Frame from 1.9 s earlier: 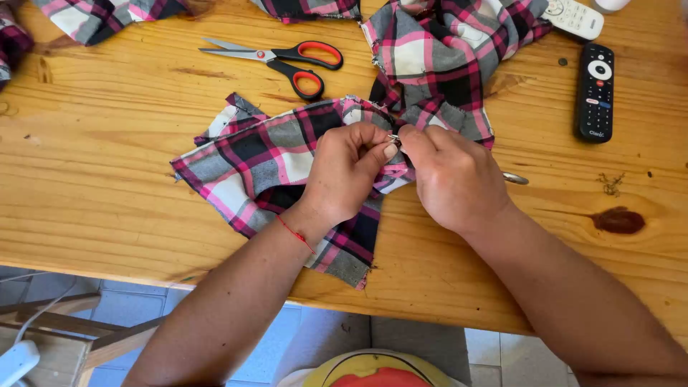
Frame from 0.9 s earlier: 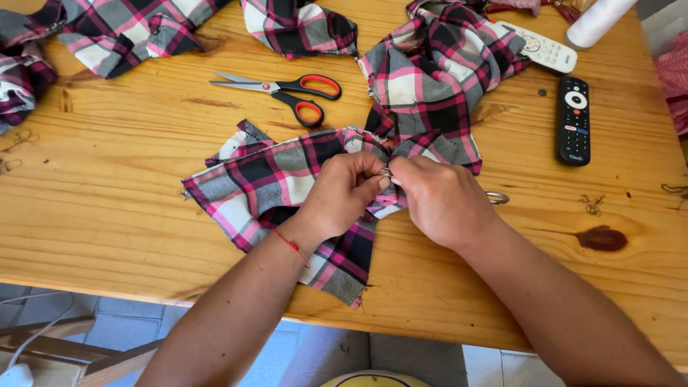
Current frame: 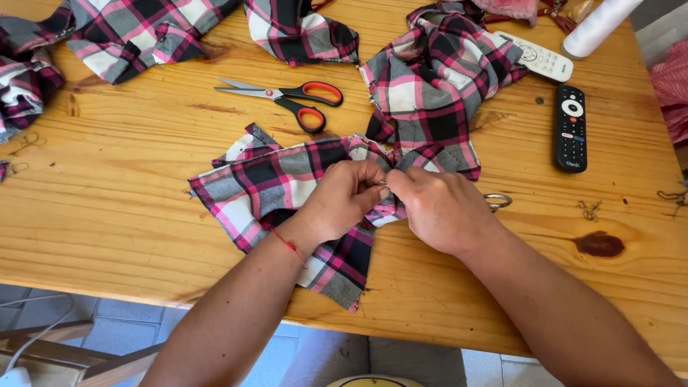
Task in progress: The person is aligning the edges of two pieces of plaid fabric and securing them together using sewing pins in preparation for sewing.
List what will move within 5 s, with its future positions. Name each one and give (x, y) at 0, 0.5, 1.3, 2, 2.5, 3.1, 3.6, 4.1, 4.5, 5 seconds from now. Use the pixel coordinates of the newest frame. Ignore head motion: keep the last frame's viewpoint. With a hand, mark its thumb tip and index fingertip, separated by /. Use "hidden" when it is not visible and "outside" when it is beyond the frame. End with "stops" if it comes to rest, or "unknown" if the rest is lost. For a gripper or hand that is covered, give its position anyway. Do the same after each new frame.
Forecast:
small metal snips with ring handle: (498, 200) (489, 213) (495, 210) (494, 206) (503, 206) (421, 168) (423, 166) (506, 200) (503, 204) (502, 204)
left hand: (385, 189)/(386, 192) (388, 175)/(392, 176) (383, 167)/(388, 165) (386, 171)/(391, 171) (387, 176)/(391, 177) (388, 172)/(390, 175) (390, 175)/(393, 172) (383, 170)/(387, 170) stops
right hand: (410, 184)/(394, 184) (403, 173)/(402, 181) (405, 172)/(401, 178) (403, 168)/(405, 177) (414, 164)/(409, 175) (404, 165)/(402, 169) (407, 164)/(403, 165) (408, 169)/(397, 171) (406, 170)/(405, 178) (405, 170)/(404, 176)

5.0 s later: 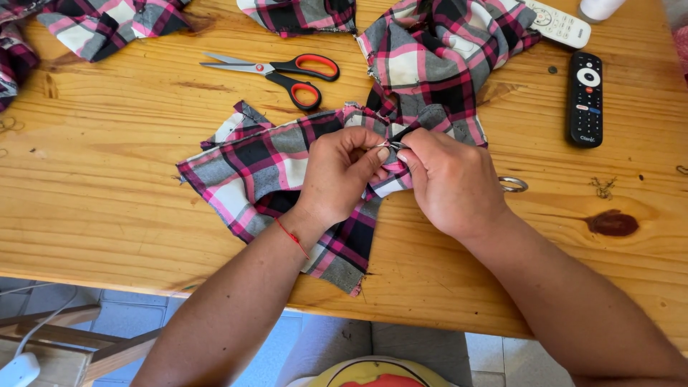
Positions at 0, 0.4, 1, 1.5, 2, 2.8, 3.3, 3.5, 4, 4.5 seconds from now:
right hand: (407, 149)/(406, 155) (404, 150)/(403, 154) (401, 150)/(392, 132) (407, 148)/(403, 148) (412, 143)/(416, 119) (409, 147)/(405, 159) (406, 147)/(403, 156) (406, 149)/(404, 155) (406, 150)/(408, 154) (409, 141)/(410, 147)

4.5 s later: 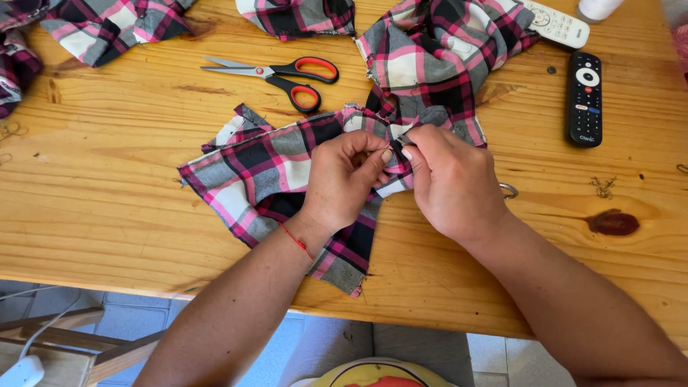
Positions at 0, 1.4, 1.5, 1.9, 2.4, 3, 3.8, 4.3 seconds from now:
right hand: (408, 142)/(409, 148) (397, 149)/(395, 136) (401, 149)/(395, 143) (406, 146)/(406, 151) (411, 146)/(418, 115) (407, 147)/(399, 156) (415, 142)/(408, 149) (410, 150)/(405, 159)

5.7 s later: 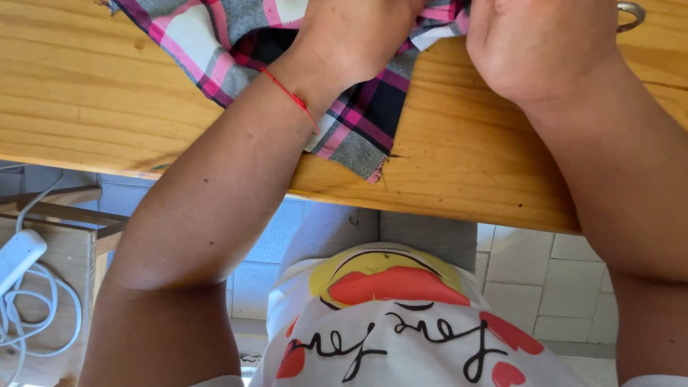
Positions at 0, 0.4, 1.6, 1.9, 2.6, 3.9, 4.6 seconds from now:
pink, black and grey plaid fabric piece: hidden (269, 21) outside outside outside outside outside
small metal snips with ring handle: hidden hidden outside (665, 12) (659, 14) outside outside

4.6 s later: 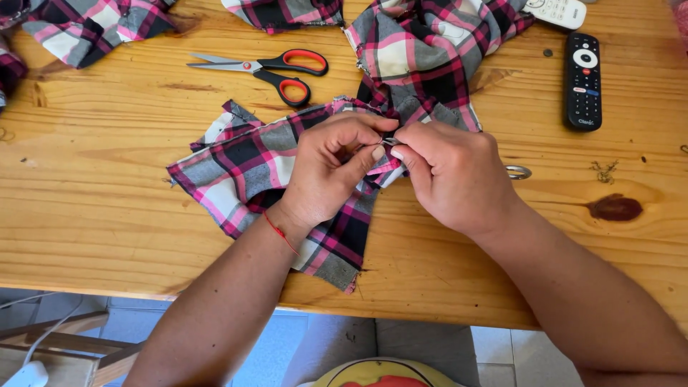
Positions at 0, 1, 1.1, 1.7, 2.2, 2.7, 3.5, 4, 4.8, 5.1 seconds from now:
small metal snips with ring handle: (517, 172) (515, 175) (515, 175) (504, 178) (510, 173) (506, 172) (501, 176) (498, 178) (515, 172) (505, 175)
right hand: (402, 142)/(400, 146) (402, 143)/(402, 148) (403, 143)/(403, 149) (399, 141)/(395, 143) (408, 142)/(403, 152) (411, 147)/(402, 158) (398, 141)/(400, 155) (397, 143)/(399, 154) (403, 135)/(402, 129) (396, 151)/(394, 141)

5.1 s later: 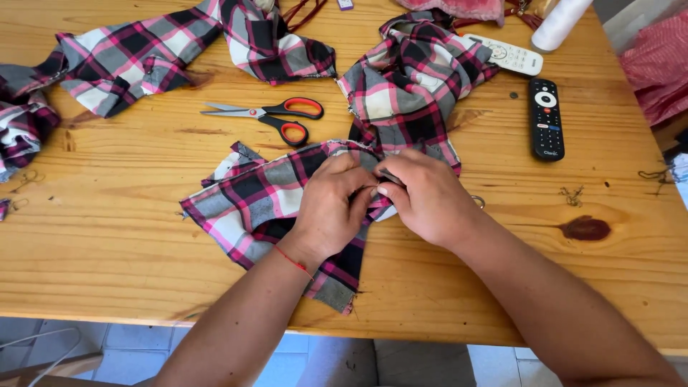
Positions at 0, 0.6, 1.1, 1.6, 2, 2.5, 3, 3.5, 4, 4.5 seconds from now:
left hand: (377, 185)/(377, 187) (375, 189)/(374, 190) (381, 183)/(385, 181) (366, 174)/(373, 176) stops
right hand: (383, 183)/(380, 174) (384, 181)/(386, 188) (390, 171)/(385, 174) (388, 179)/(377, 181) (387, 174)/(382, 183) (385, 173)/(382, 182) (387, 175)/(384, 181) (386, 174)/(387, 186) (386, 172)/(383, 182) (389, 168)/(391, 177)

